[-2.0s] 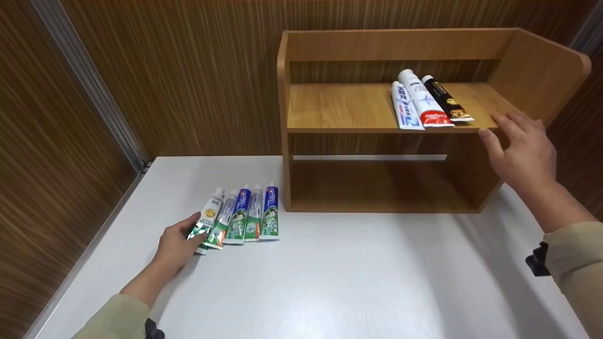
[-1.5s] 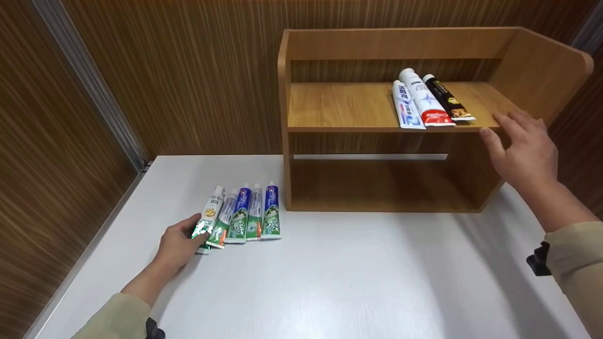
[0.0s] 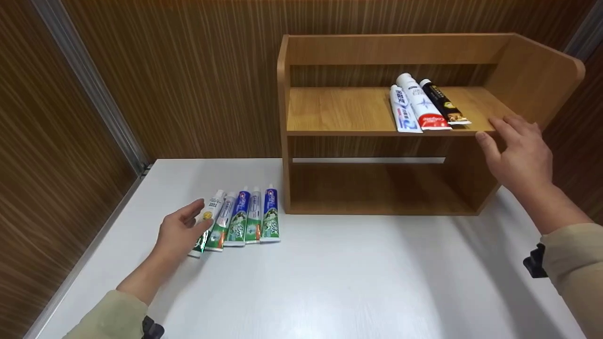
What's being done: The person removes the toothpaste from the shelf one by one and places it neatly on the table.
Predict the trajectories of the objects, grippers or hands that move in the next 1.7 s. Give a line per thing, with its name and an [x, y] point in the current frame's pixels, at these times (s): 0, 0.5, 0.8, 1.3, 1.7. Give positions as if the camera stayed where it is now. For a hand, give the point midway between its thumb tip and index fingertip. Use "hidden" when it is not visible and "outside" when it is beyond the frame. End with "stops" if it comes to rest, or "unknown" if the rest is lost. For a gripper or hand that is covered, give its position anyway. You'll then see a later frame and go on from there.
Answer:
left hand: [213, 207] [246, 191] [277, 178] [342, 147] [389, 116]

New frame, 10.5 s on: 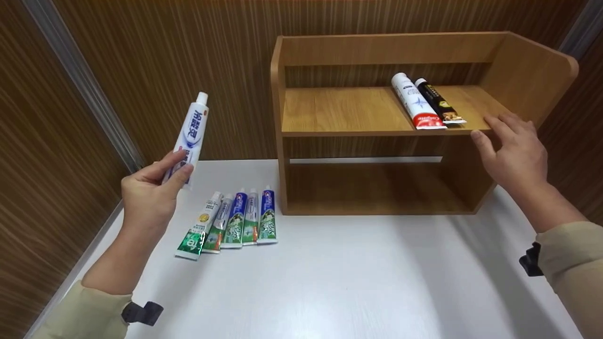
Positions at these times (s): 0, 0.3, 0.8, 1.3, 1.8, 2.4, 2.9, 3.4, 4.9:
white toothpaste tube with blue lettering: [189, 139] [178, 152] [171, 171] [169, 185] [171, 201] [176, 214] [180, 222] stops
left hand: [192, 155] [181, 164] [175, 180] [173, 194] [175, 209] [179, 222] [182, 228] stops

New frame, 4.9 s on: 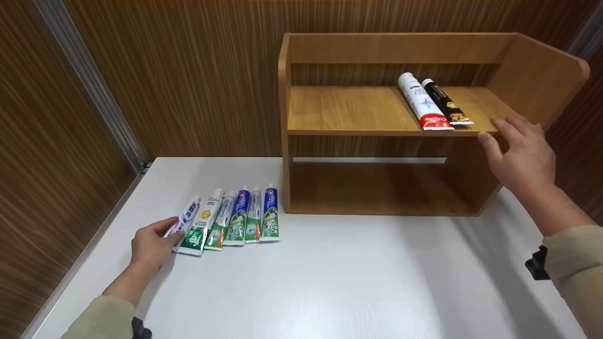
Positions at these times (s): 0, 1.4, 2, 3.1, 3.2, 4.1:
left hand: [185, 224] [185, 225] [184, 217] [264, 173] [284, 167] [407, 103]

